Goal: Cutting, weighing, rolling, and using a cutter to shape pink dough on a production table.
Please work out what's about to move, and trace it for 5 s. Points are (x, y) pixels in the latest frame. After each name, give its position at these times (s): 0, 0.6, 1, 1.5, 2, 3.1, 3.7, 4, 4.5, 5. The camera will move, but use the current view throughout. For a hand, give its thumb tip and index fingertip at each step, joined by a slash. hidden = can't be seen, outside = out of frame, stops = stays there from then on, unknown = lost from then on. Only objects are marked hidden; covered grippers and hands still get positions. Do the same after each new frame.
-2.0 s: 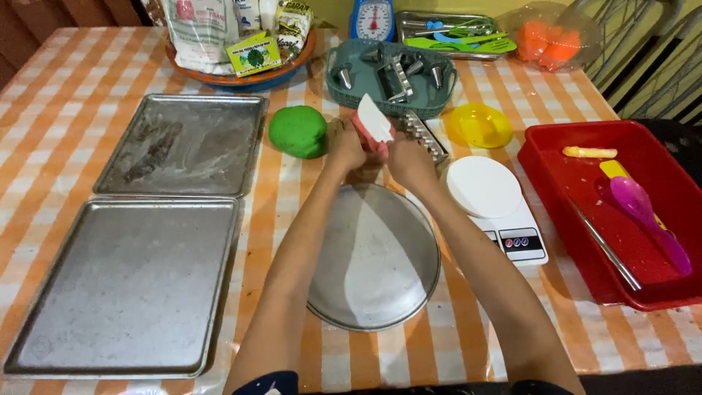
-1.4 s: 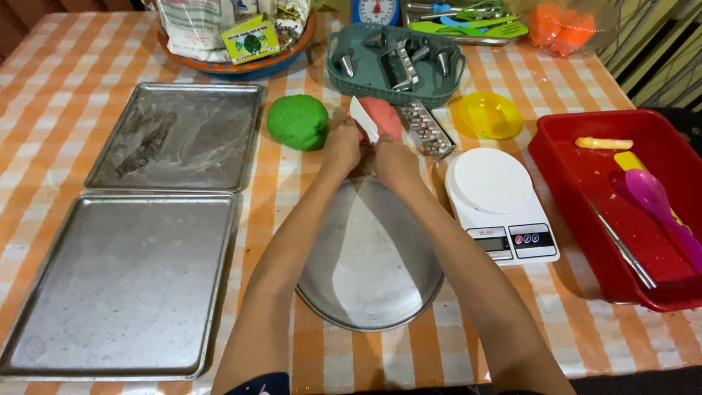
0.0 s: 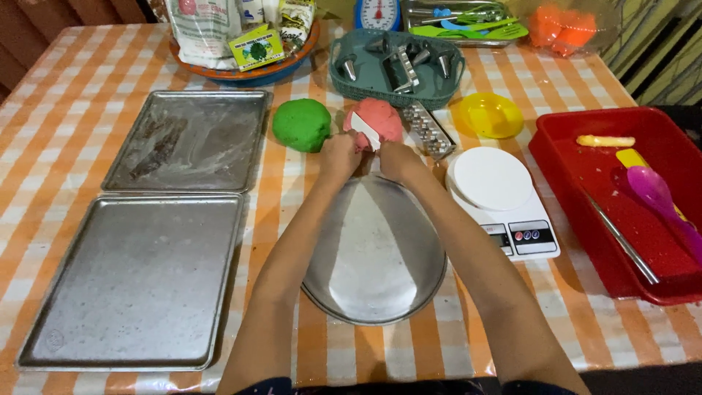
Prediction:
white spatula: (374, 143) (380, 150) (370, 142) (416, 202) (475, 280) (511, 305) stops
larger piece of pink dough: (361, 142) (361, 147) (359, 147) (370, 137) (353, 99) (353, 121) (343, 115) (341, 116) (365, 123) (502, 157)
left hand: (354, 150)/(355, 146) (355, 159)/(358, 142) (356, 158)/(359, 146) (373, 157)/(372, 134) (364, 115)/(362, 84) (365, 136)/(363, 100) (353, 135)/(349, 94) (352, 135)/(346, 94) (373, 142)/(366, 98) (505, 168)/(498, 161)
right hand: (386, 162)/(384, 159) (390, 163)/(392, 165) (387, 155)/(387, 151) (385, 150)/(384, 145) (495, 300)/(479, 273) (531, 263)/(515, 239) (551, 268)/(538, 239) (543, 264)/(530, 238) (539, 308)/(523, 303) (517, 309)/(500, 307)

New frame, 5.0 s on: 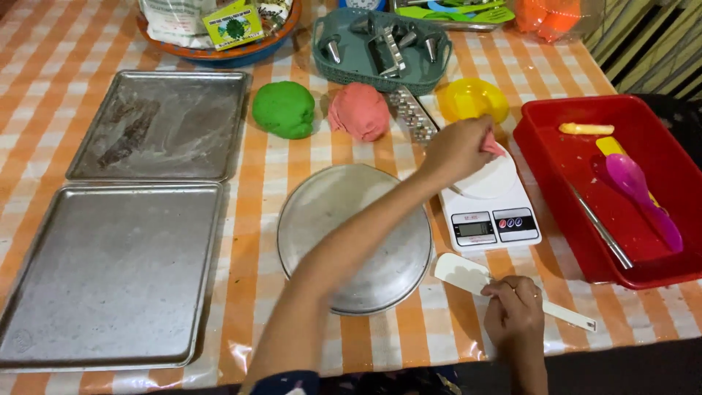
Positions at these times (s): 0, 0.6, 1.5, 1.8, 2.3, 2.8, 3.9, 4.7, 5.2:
white spatula: (499, 290) (503, 290) (504, 295) (522, 262) (382, 115) (358, 117) (351, 116) (362, 169) (412, 287)
left hand: (495, 154)/(488, 147) (411, 73)/(405, 26) (282, 48)/(286, 35) (343, 104)/(337, 103) (337, 86)/(334, 95) (333, 128)/(335, 103) (339, 133)/(340, 129) (473, 169)/(480, 162) (457, 123)/(433, 139)
right hand: (504, 294)/(488, 292) (523, 303)/(505, 300) (507, 301)/(505, 287) (529, 283)/(521, 266) (390, 137)/(394, 131) (365, 136)/(370, 132) (364, 141)/(366, 133) (378, 186)/(378, 190) (439, 291)/(413, 271)

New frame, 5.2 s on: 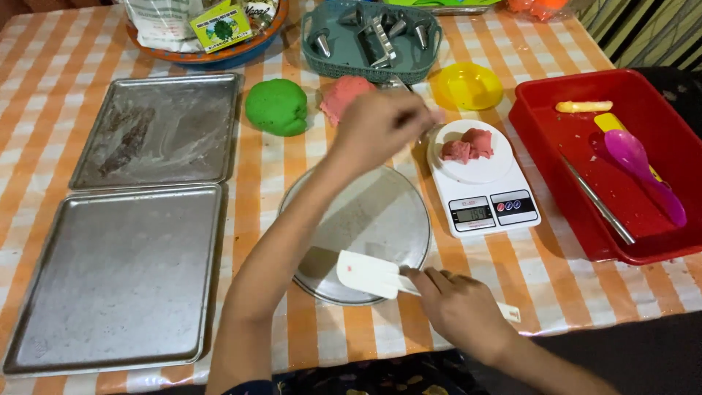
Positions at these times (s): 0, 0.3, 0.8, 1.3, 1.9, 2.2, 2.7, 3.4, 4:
white spatula: (408, 285) (406, 316) (398, 320) (398, 318) (523, 202) (476, 165) (465, 164) (464, 166) (420, 349)
tiny scrap of pink dough: hidden hidden hidden hidden hidden hidden hidden (433, 125) (271, 104)
left hand: (441, 116)/(418, 134) (211, 112)/(237, 143) (19, 185)/(109, 190) (114, 140)/(129, 142) (447, 153)/(448, 151) (450, 161)/(442, 154) (444, 158)/(444, 154) (435, 139)/(434, 128) (286, 105)/(281, 79)
right hand: (436, 288)/(408, 270) (424, 317)/(404, 300) (409, 325)/(406, 310) (404, 324)/(404, 311) (520, 220)/(526, 223) (478, 187)/(487, 185) (470, 186)/(478, 189) (471, 182)/(482, 181) (438, 364)/(418, 353)

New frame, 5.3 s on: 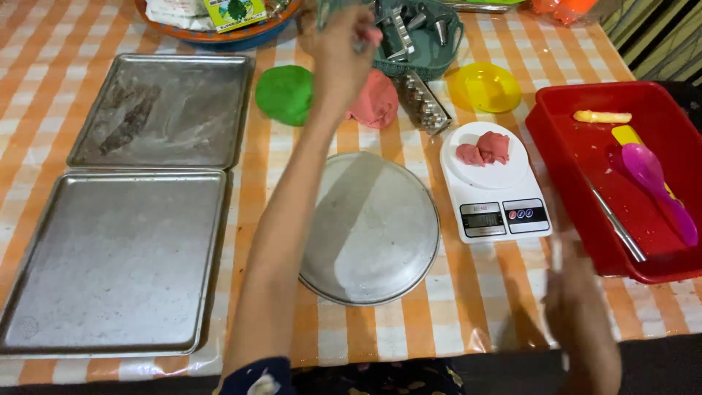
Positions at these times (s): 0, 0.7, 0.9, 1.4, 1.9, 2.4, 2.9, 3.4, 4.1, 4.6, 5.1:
white spatula: (557, 263) (553, 200) (551, 202) (566, 244) stops
larger piece of pink dough: (494, 147) (494, 147) (498, 153) (502, 136) (392, 112) (378, 164) (377, 176) (381, 201) (351, 220) (364, 229) (377, 206)
tiny scrap of pink dough: (372, 36) (379, 81) hidden hidden hidden hidden hidden hidden hidden hidden hidden
left hand: (374, 45)/(376, 32) (420, 130)/(439, 99) (475, 170)/(525, 136) (505, 136)/(513, 137) (384, 104)/(390, 86) (361, 132)/(394, 144) (368, 159)/(369, 114) (352, 167)/(341, 128) (378, 270)/(337, 199) (377, 268)/(338, 204) (374, 276)/(340, 203)
right hand: (557, 277)/(567, 268) (570, 230)/(561, 216) (566, 228)/(558, 214) (543, 356)/(517, 328) (592, 264)/(621, 187) (378, 169)/(372, 187) (388, 169)/(365, 164) (387, 148)/(365, 175) (345, 235)/(336, 195) (322, 198)/(315, 167) (350, 166)/(356, 123)

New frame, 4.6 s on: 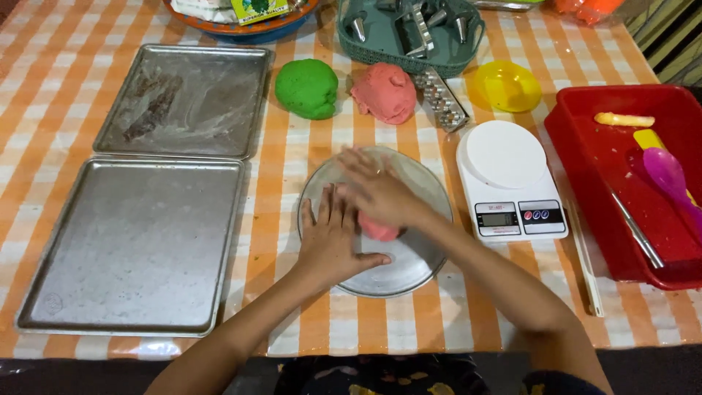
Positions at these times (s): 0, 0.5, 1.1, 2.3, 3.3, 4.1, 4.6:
larger piece of pink dough: (380, 225) (393, 202) hidden (397, 202) hidden (381, 184) (389, 196)
right hand: (339, 192)/(333, 161) (368, 162)/(376, 119) (373, 176)/(373, 150) (393, 194)/(389, 208) (356, 187)/(353, 163) (351, 160)/(353, 138) (388, 189)/(387, 175)

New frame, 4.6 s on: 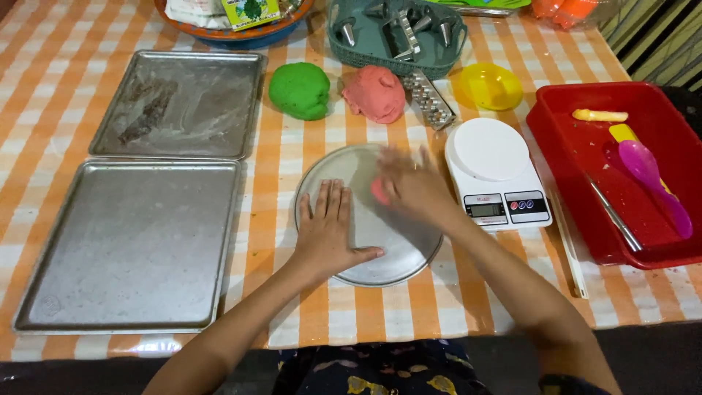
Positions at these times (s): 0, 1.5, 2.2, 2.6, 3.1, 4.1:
larger piece of pink dough: (383, 191) (364, 197) hidden hidden (366, 184) (374, 204)
right hand: (381, 184)/(380, 171) (318, 174)/(314, 158) (325, 202)/(324, 163) (327, 183)/(329, 168) (374, 192)/(356, 174) (349, 198)/(341, 172)

